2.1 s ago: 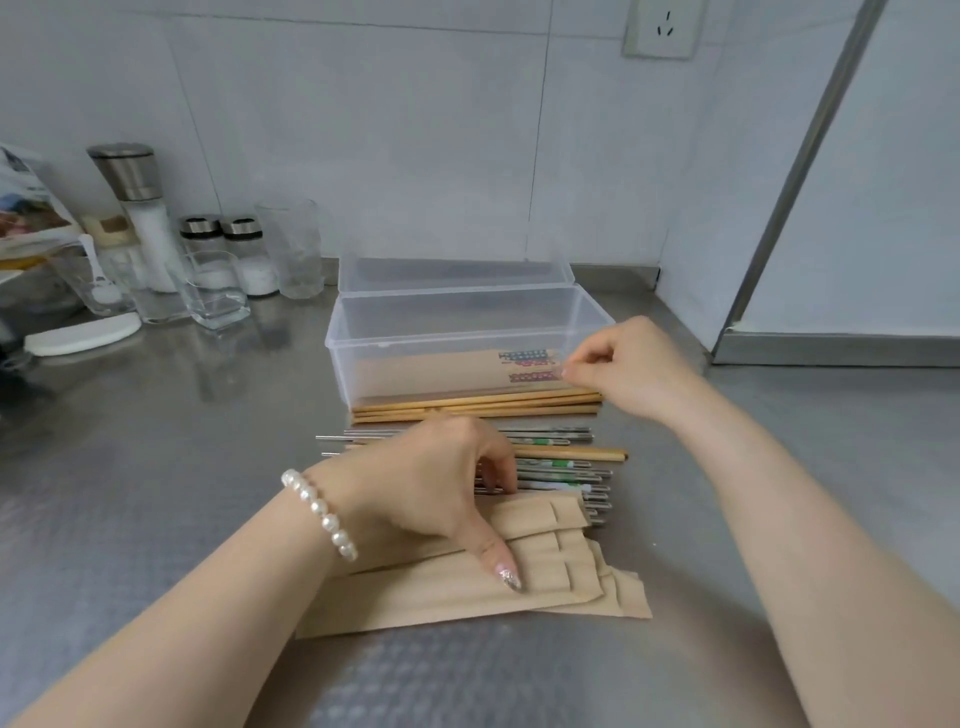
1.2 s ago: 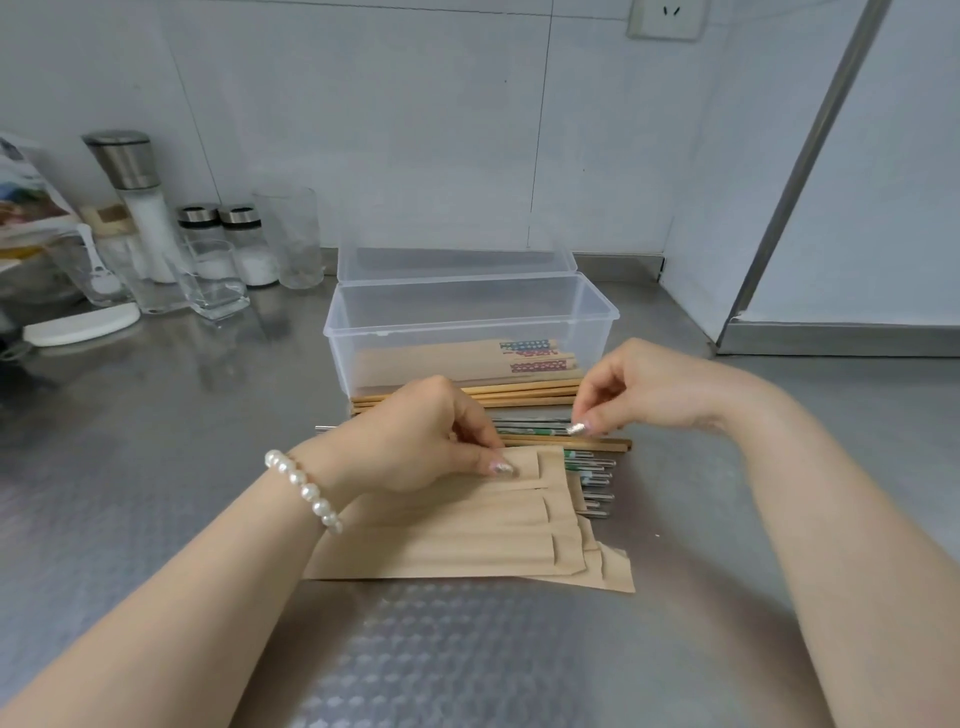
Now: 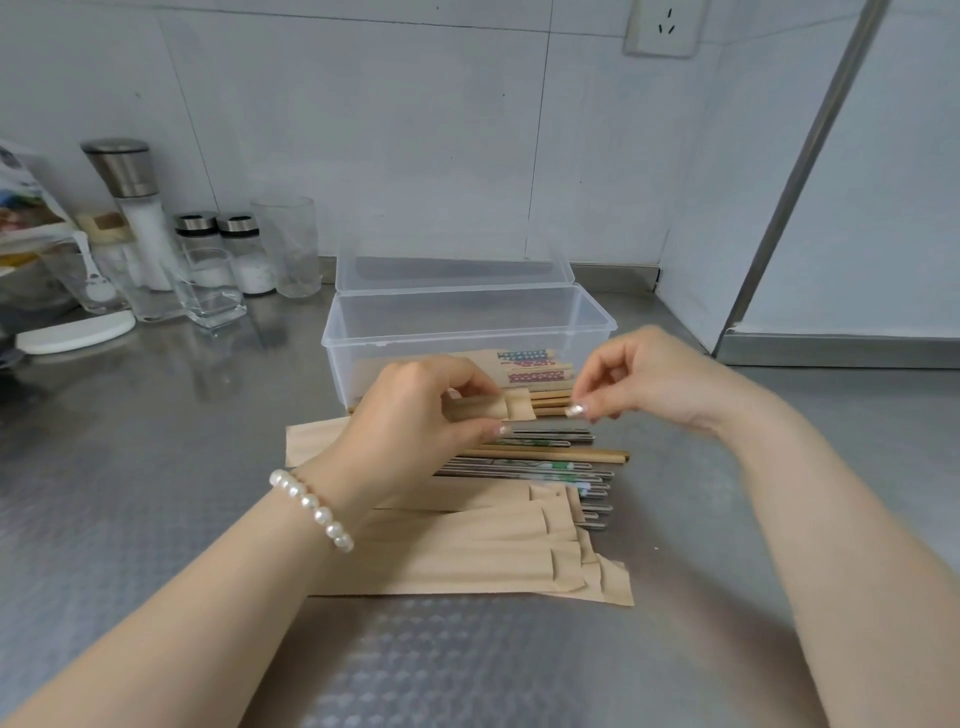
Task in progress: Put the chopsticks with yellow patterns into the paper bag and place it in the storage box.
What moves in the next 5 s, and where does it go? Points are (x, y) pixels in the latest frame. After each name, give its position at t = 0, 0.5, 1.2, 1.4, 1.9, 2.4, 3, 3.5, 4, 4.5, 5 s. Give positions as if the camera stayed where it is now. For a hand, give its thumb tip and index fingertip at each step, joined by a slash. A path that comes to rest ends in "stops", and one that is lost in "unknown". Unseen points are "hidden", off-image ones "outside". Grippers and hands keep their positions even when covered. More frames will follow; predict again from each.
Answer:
brown paper chopstick sleeve: (408, 425) (403, 428) (400, 423) (398, 424) (398, 429) (396, 427) (369, 418) (368, 418) (378, 426) stops
light bamboo chopstick with yellow pattern: (502, 447) (506, 445) (594, 351) (618, 378) (615, 352) (514, 399) (479, 380) (480, 382) (487, 395) (495, 400) (495, 404)
light bamboo chopstick with yellow pattern: (482, 401) (482, 401) (482, 401) (482, 401) (482, 401) (482, 401) (482, 401) (501, 402) (501, 407) (498, 414) (507, 411)
left hand: (508, 424)/(497, 394) (493, 426)/(483, 400) (489, 421)/(477, 390) (489, 427)/(476, 394) (492, 429)/(479, 395) (494, 428)/(482, 391) (468, 405)/(453, 374) (465, 404)/(452, 376) (473, 417)/(458, 389) (476, 423)/(464, 394) (477, 427)/(465, 396)
right hand: (572, 420)/(576, 411) (615, 462)/(610, 453) (681, 281)/(690, 300) (748, 268)/(737, 302) (745, 271)/(738, 302) (585, 370)/(617, 375) (604, 408)/(559, 395) (587, 389)/(563, 380) (579, 394)/(580, 401) (577, 413)/(570, 409) (572, 412)/(571, 408)

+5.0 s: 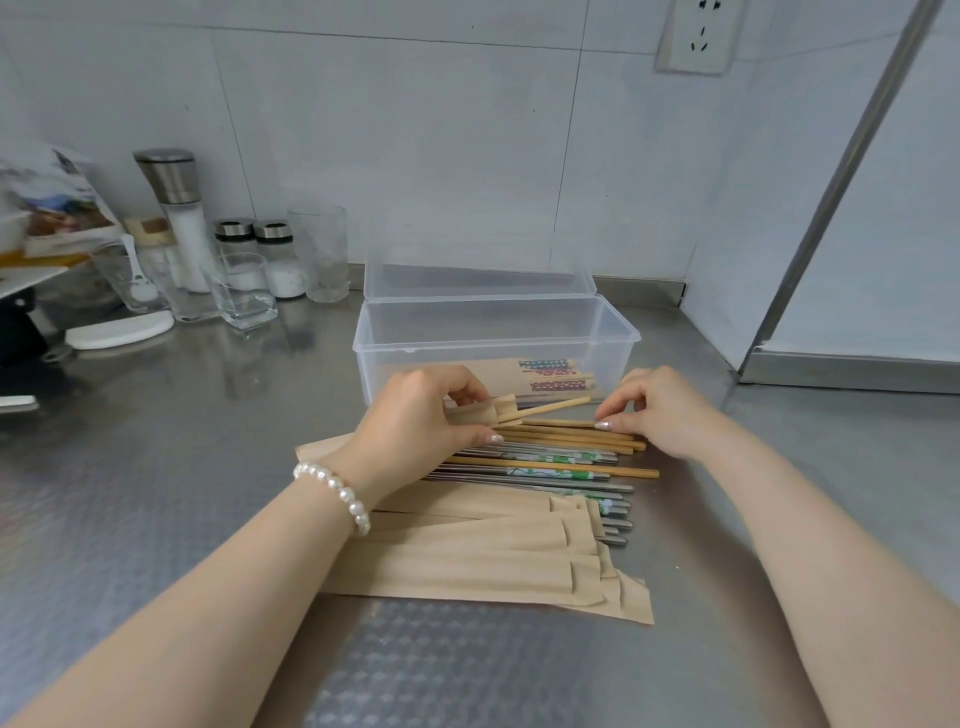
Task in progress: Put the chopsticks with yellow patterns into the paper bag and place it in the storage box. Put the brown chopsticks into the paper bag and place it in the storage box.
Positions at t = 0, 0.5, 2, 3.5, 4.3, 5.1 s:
brown paper chopstick sleeve: (408, 432) (407, 432) (408, 433) (445, 338) (478, 368) (478, 368)
light bamboo chopstick with yellow pattern: (518, 414) (516, 414) (520, 414) (526, 330) hidden hidden
light bamboo chopstick with yellow pattern: (533, 422) (544, 395) (522, 403) (518, 320) hidden hidden
left hand: (498, 436)/(488, 405) (498, 437)/(488, 403) (501, 437)/(491, 402) (407, 339)/(413, 344) (504, 379)/(485, 358) (535, 567)/(527, 507)
right hand: (593, 425)/(592, 421) (617, 391)/(614, 396) (576, 371)/(573, 404) (562, 276)/(585, 308) (589, 297)/(578, 307) (587, 430)/(579, 427)

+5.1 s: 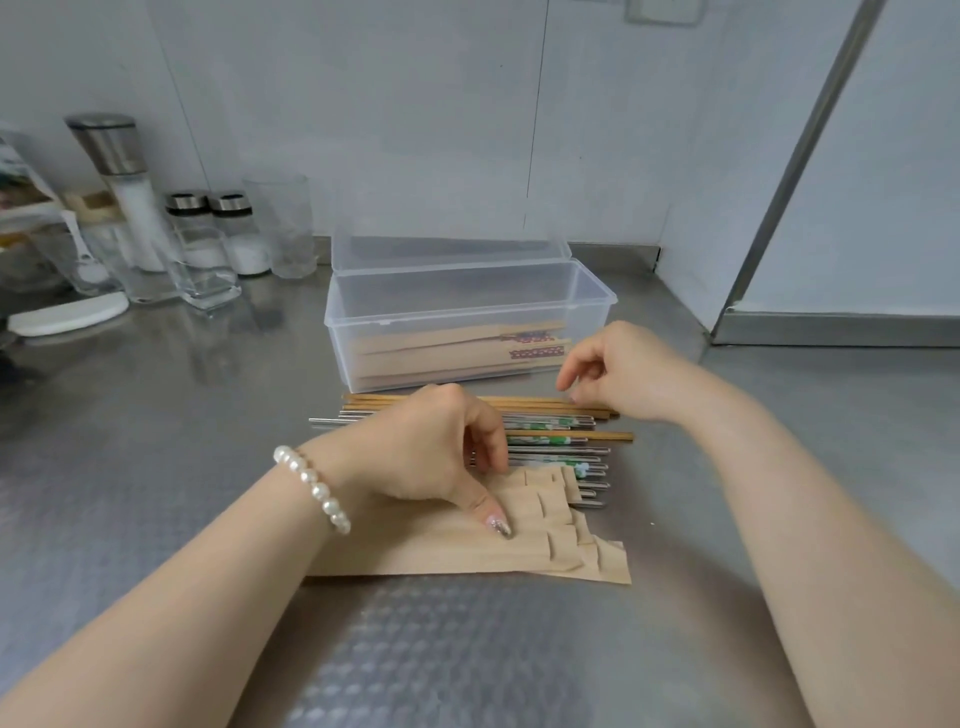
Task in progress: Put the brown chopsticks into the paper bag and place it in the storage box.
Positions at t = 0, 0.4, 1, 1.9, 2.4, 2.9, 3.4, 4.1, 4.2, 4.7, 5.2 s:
brown wooden chopstick: (480, 404) (481, 401) (480, 403) (432, 346) (439, 355) (441, 353) (442, 294) (664, 228) (654, 245) (642, 280) (651, 285)
brown wooden chopstick: (510, 434) (510, 434) (510, 434) (489, 436) (485, 436) (480, 406) (438, 303) (651, 238) (643, 256) (632, 287) (641, 292)
pair of brown wooden chopsticks: (483, 410) (481, 406) (480, 408) (431, 351) (439, 360) (441, 361) (439, 305) (650, 241) (640, 258) (625, 288) (631, 295)
left hand: (513, 531)/(504, 474) (493, 407)/(484, 397) (493, 393)/(486, 377) (424, 350)/(445, 336) (484, 384)/(455, 351) (481, 414)/(462, 342) (463, 289)/(466, 304) (719, 120)/(722, 123) (699, 142)/(723, 144) (680, 219)/(698, 224) (700, 121)/(731, 113)
right hand: (563, 396)/(555, 393) (601, 423)/(588, 401) (580, 422)/(597, 410) (613, 454)/(611, 429) (602, 440)/(600, 431) (606, 418)/(608, 418) (543, 357)/(537, 284) (578, 299)/(646, 341) (574, 316)/(639, 351) (564, 327)/(614, 357) (563, 326)/(617, 364)

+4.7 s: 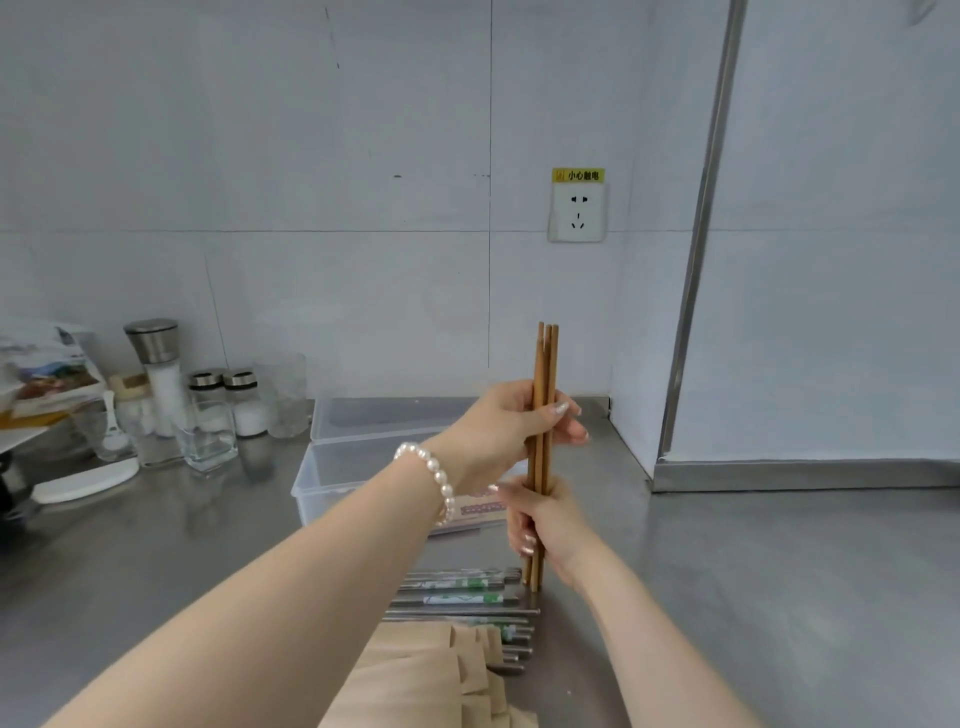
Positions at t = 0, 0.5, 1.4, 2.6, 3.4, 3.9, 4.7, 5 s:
brown wooden chopstick: (543, 455) (544, 461) (541, 463) (523, 466) (446, 361) (444, 515) (429, 572) (424, 591)
brown wooden chopstick: (546, 455) (550, 460) (548, 462) (528, 467) (438, 368) (425, 525) (387, 587) (389, 607)
pair of brown wooden chopsticks: (537, 458) (539, 464) (524, 462) (524, 480) (469, 479) (416, 557) (383, 558) (383, 558)
left hand: (564, 408)/(575, 414) (555, 350)/(577, 343) (548, 381)/(555, 371) (533, 339)/(538, 336) (358, 224)/(369, 226) (312, 438)/(322, 439) (318, 508)/(321, 513) (337, 531)/(331, 539)
right hand: (491, 491)/(525, 522) (490, 491)/(526, 528) (479, 484)/(499, 516) (477, 490)/(505, 527) (484, 501)/(514, 528) (455, 554)/(452, 524) (466, 607)/(459, 594) (474, 606)/(470, 590)

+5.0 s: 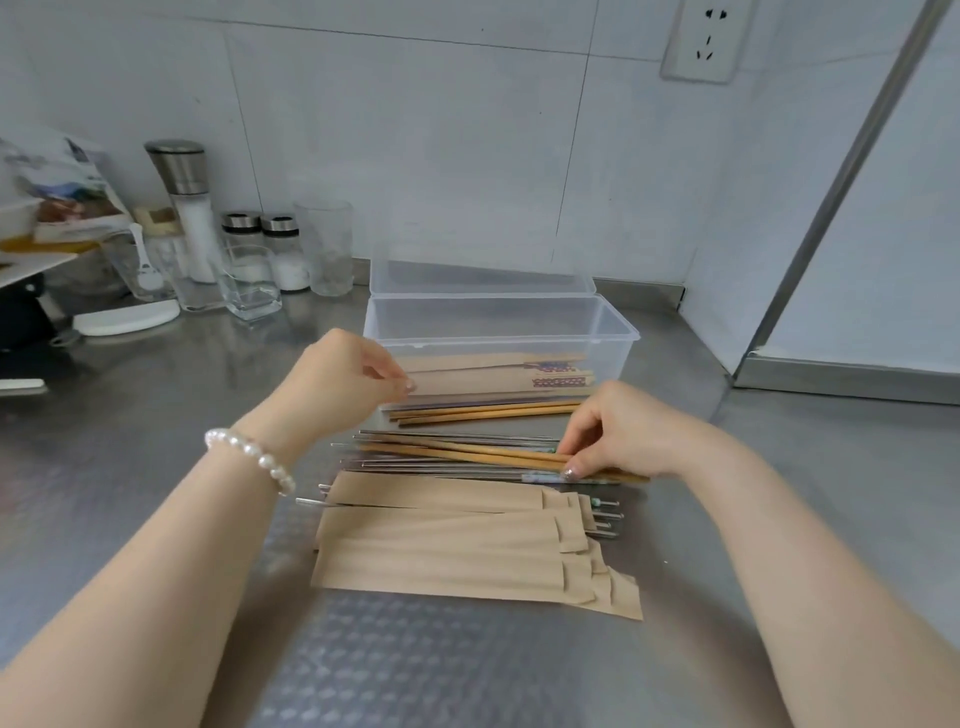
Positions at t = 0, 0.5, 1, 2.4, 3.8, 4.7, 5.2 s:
brown paper chopstick sleeve: (450, 530) (451, 537) (457, 528) (414, 443) (422, 452) (403, 441) (406, 429)
brown wooden chopstick: (502, 455) (504, 423) (497, 395) (549, 425) (531, 446) (516, 421) (518, 404)
brown wooden chopstick: (502, 462) (512, 464) (512, 464) (512, 464) (512, 464) (500, 465) (570, 379)
left hand: (413, 387)/(409, 393) (516, 551)/(518, 488) (529, 518)/(522, 478) (481, 448)/(482, 417) (500, 458)/(505, 429) (475, 447)/(476, 415) (475, 436)/(478, 397)
right hand: (557, 474)/(551, 459) (559, 437)/(568, 429) (559, 416)/(568, 411) (635, 401)/(680, 424) (535, 373)/(494, 364) (626, 481)/(626, 469) (675, 321)/(672, 317)

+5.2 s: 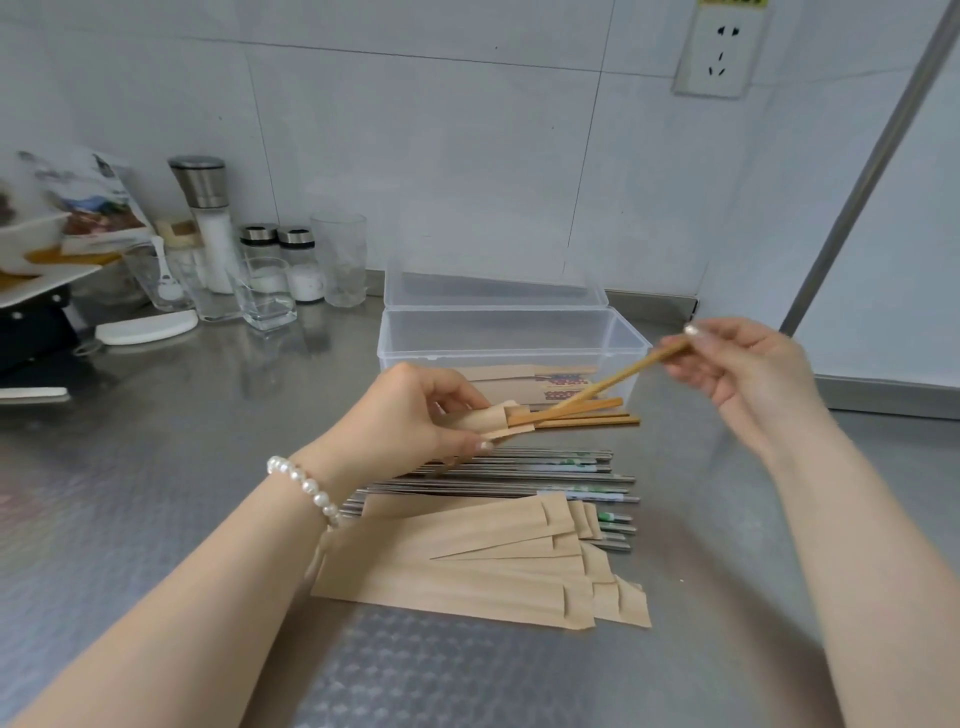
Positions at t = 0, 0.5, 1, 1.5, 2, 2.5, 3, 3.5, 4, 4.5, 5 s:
brown paper chopstick sleeve: (420, 441) (421, 447) (421, 442) (420, 444) (459, 413) (450, 384) (452, 383) (507, 308) (456, 336) (455, 345) (478, 355)
brown wooden chopstick: (533, 417) (530, 428) (531, 414) (530, 418) (569, 393) (562, 372) (561, 372) (616, 324) (534, 317) (531, 327) (554, 341)
brown wooden chopstick: (585, 393) (646, 381) (579, 385) (530, 408) (569, 383) (561, 363) (561, 363) (616, 317) (536, 312) (532, 323) (558, 339)
left hand: (489, 450)/(492, 411) (494, 457)/(492, 424) (488, 449)/(491, 416) (490, 451)/(491, 417) (463, 371)/(450, 380) (350, 291)/(418, 334) (356, 292)/(422, 336) (312, 280)/(379, 299) (326, 289)/(379, 308) (329, 294)/(378, 303) (500, 424)/(489, 419)
right hand: (690, 335)/(687, 332) (793, 335)/(794, 333) (716, 331)/(722, 332) (639, 380)/(640, 379) (666, 359)/(667, 354) (660, 343)/(649, 348) (643, 354)/(632, 348) (696, 333)/(695, 325) (606, 304)/(599, 305) (601, 309)/(600, 320) (632, 280)/(613, 275)

